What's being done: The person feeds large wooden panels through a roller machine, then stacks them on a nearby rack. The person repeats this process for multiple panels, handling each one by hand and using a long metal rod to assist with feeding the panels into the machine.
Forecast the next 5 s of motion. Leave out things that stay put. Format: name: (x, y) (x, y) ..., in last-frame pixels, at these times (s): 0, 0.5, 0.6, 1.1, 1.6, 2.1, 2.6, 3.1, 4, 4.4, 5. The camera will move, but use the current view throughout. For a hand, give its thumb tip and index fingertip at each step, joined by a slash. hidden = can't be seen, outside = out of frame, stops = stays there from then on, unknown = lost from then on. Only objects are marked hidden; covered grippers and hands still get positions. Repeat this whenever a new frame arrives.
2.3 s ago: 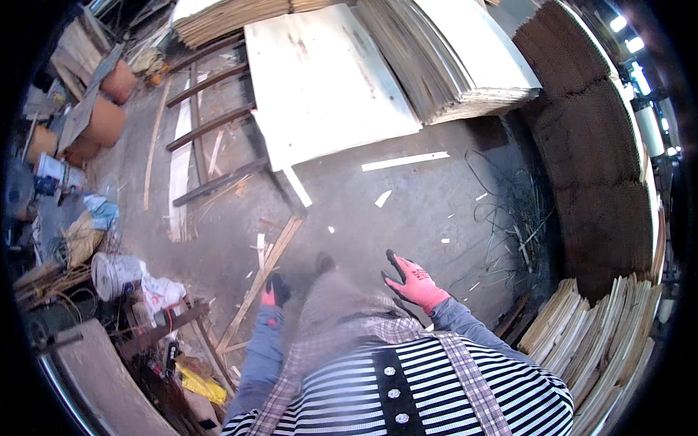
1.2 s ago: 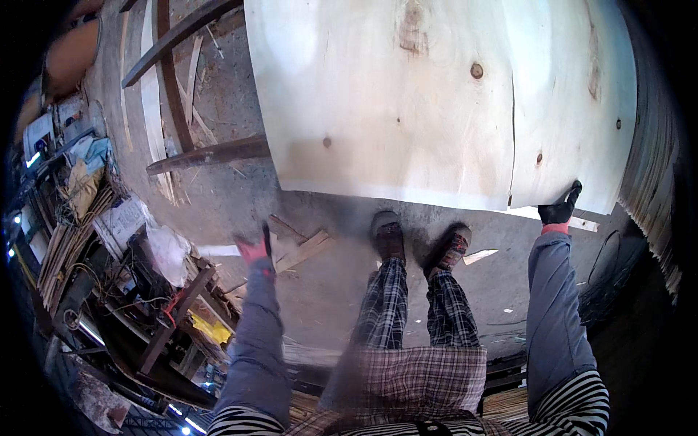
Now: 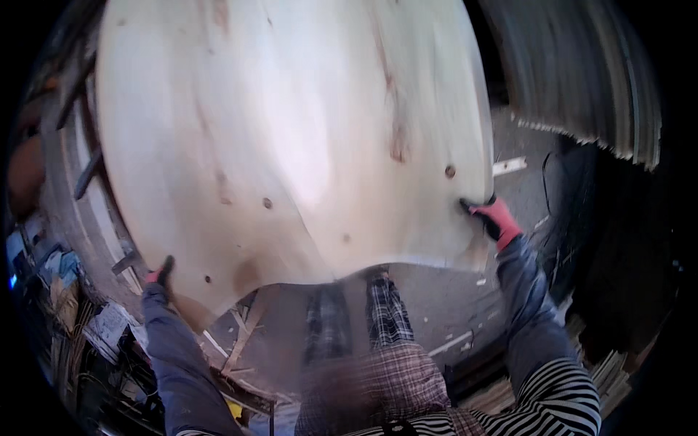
wood veneer sheets with reddish streaks and a split: (300, 131) hidden hidden hidden hidden outside outside outside outside hidden hidden
left hand: (170, 257)/(170, 258) outside/(148, 419) outside outside outside outside outside outside outside outside (579, 413)/(609, 386)
right hand: (473, 210)/(471, 193) (584, 405)/(594, 369) unknown

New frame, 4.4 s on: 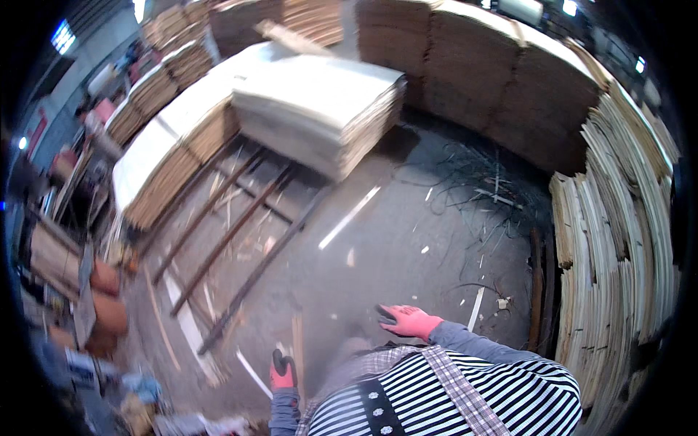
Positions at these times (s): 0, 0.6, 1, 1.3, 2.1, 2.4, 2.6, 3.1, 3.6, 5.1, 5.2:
tan wood veneer sheets with small knots: (322, 85) (322, 85) (322, 85) (322, 85) (310, 89) (315, 82) (316, 86) (315, 88) (319, 83) (339, 103) (343, 102)
left hand: (286, 359)/(279, 351) (350, 167)/(342, 155) (317, 162)/(310, 159) (317, 136)/(319, 131) (325, 129)/(310, 141) (319, 114)/(314, 126) (322, 118)/(317, 127) (321, 123)/(315, 132) (316, 116)/(315, 123) (304, 169)/(294, 179) (307, 165)/(297, 176)
right hand: (385, 327)/(384, 307) (459, 79)/(475, 64) (447, 15)/(460, 6) (423, 20)/(437, 18) (352, 11)/(352, 7) (380, 48)/(377, 39) (382, 56)/(378, 48) (379, 60)/(374, 54) (399, 70)/(399, 67) (409, 121)/(412, 129) (408, 115)/(410, 123)

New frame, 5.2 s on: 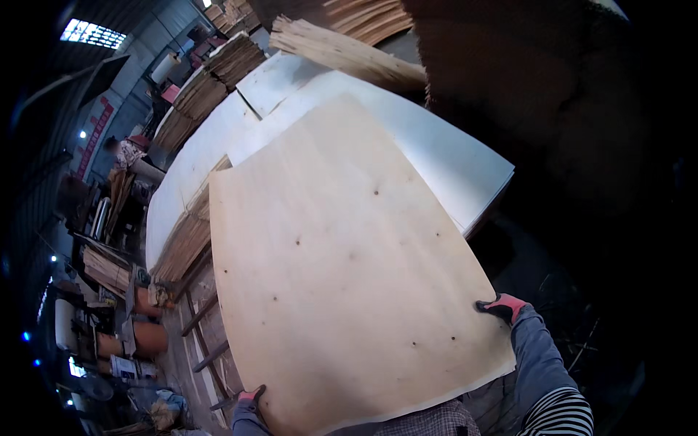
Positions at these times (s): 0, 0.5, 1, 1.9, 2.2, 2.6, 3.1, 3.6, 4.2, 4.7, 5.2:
tan wood veneer sheets with small knots: (344, 272) (277, 391) outside hidden hidden hidden hidden hidden hidden hidden hidden
left hand: (263, 389)/(255, 388) (249, 418)/(246, 412) outside unknown
right hand: (481, 305)/(482, 307) (499, 370)/(513, 350) outside unknown

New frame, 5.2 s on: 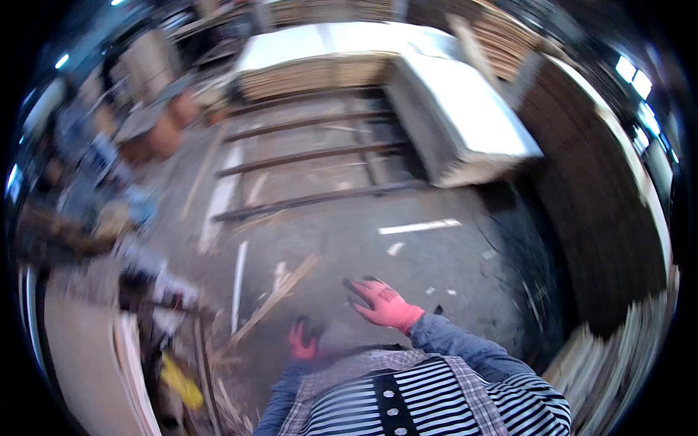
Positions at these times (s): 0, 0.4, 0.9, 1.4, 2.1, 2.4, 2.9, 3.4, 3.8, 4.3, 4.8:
pale whitish wood veneer sheets: (469, 104) (469, 104) (469, 104) (480, 99) (484, 99) (487, 102) (495, 124) (477, 149) (488, 151) (517, 121) (529, 140)
left hand: (314, 339)/(300, 320) (397, 210)/(391, 202) (449, 167)/(447, 167) (469, 140)/(456, 146) (478, 137)/(467, 143) (481, 130)/(471, 135) (463, 168)/(451, 178) (396, 204)/(385, 204) (397, 203)/(380, 204) (465, 163)/(444, 171) (514, 198)/(491, 211)
right hand: (358, 308)/(353, 283) (488, 287)/(495, 284) (509, 259)/(513, 266) (538, 225)/(540, 233) (541, 212)/(542, 219) (553, 208)/(554, 212) (540, 204)/(541, 204) (512, 236)/(515, 242) (519, 232)/(517, 231) (557, 186)/(555, 191) (570, 167)/(568, 169)

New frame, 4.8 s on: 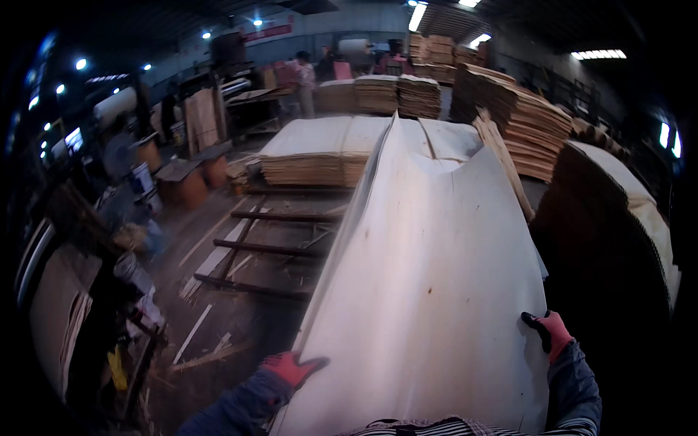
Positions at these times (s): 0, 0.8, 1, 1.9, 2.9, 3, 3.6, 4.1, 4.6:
pale whitish wood veneer sheets: (425, 278) (83, 331) (65, 334) (64, 347) (57, 338) (58, 336) (63, 331) (71, 330) (61, 335)
right hand: (526, 314)/(528, 314) (177, 357)/(175, 337) (131, 331)/(130, 316) (85, 364)/(80, 349) (64, 336)/(64, 329) (64, 339)/(64, 329) (65, 344)/(63, 333) (96, 341)/(95, 330) (129, 286)/(131, 279)

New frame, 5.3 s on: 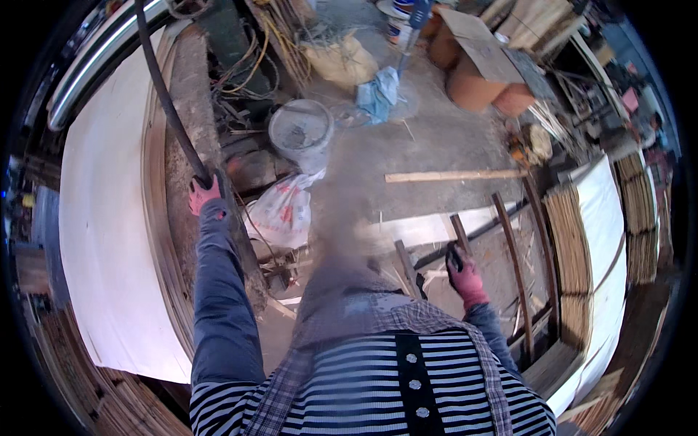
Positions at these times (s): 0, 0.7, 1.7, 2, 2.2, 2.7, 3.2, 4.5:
long metal rod: (164, 96) (135, 39) (88, 81) (88, 68) (86, 65) (94, 55) (105, 53) (109, 50)
left hand: (215, 176)/(191, 180) (230, 206)/(228, 200) (211, 171)/(207, 176) (204, 187)/(203, 193) (208, 195)/(208, 201) (211, 187)/(207, 191) (209, 151)/(202, 166) (209, 147)/(189, 150)
right hand: (449, 262)/(454, 253) (179, 40)/(177, 41) (93, 100)/(92, 106) (95, 92)/(94, 101) (88, 85)/(84, 92) (84, 52)/(80, 60) (101, 55)/(99, 60) (103, 51)/(105, 50)

